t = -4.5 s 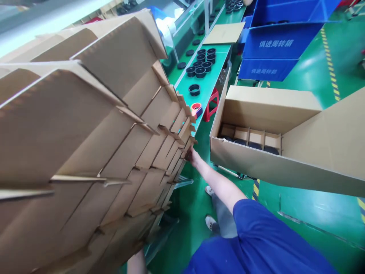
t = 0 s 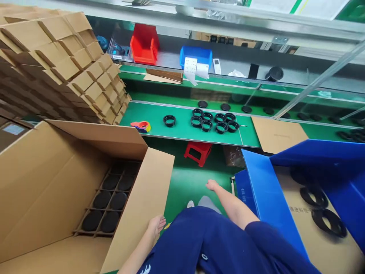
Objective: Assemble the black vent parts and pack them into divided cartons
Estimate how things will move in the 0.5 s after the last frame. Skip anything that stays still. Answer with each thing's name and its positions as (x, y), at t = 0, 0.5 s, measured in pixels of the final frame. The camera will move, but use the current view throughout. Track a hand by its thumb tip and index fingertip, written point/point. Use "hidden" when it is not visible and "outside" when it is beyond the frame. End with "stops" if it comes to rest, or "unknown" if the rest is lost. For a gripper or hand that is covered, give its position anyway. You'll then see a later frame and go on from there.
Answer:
right hand: (202, 187)/(205, 187) (182, 130)/(183, 130)

